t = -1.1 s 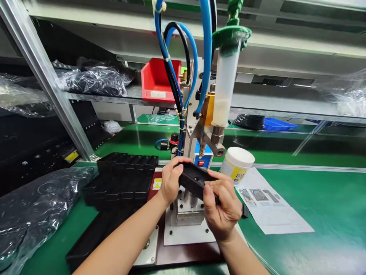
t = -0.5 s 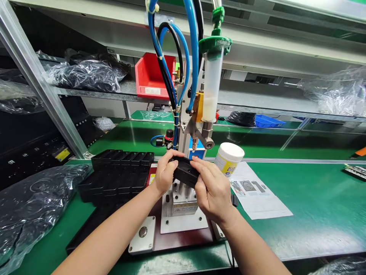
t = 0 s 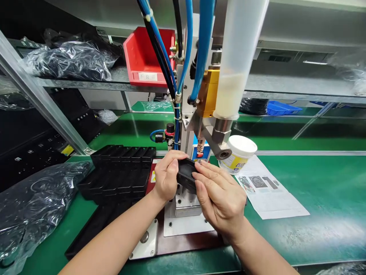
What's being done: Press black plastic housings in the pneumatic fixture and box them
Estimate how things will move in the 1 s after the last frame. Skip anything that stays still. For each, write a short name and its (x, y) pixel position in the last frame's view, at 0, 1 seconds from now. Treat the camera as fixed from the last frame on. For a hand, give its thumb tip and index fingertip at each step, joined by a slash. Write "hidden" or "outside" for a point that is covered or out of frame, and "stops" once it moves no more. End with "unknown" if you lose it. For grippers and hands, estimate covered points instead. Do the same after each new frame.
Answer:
black plastic housing: (188, 174) (194, 201)
left hand: (176, 160)/(188, 160) (157, 180)/(174, 176)
right hand: (199, 182)/(192, 177) (199, 231)/(216, 185)

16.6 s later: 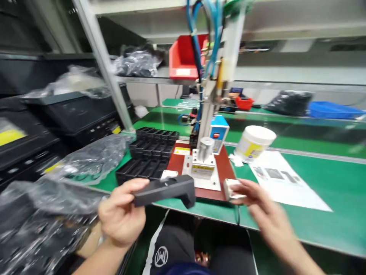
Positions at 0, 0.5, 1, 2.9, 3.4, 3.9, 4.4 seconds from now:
black plastic housing: (165, 190) (212, 163) (213, 141) (215, 144) (214, 147) (213, 150) (208, 146)
left hand: (145, 193)/(131, 199) (195, 154)/(199, 147) (201, 130)/(206, 134) (189, 146)/(191, 135) (214, 141)/(220, 138) (215, 157)/(225, 140) (150, 180)/(150, 174)

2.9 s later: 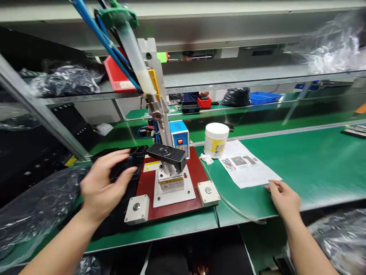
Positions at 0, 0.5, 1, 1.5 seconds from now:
black plastic housing: (167, 155) (172, 156) (174, 159) (170, 155)
left hand: (139, 167)/(135, 154) (168, 152)/(174, 146) (173, 167)/(177, 148) (103, 223)/(103, 214)

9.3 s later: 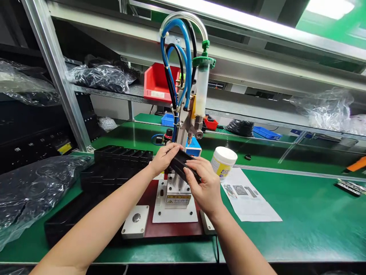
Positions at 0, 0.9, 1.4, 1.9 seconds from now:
black plastic housing: (184, 164) (183, 162) (188, 162) outside
left hand: (180, 145)/(183, 150) (177, 150)/(183, 151) (173, 143)/(177, 152) (120, 257)/(143, 224)
right hand: (188, 168)/(184, 167) (190, 167)/(182, 167) (185, 169)/(200, 153) (199, 263)/(188, 239)

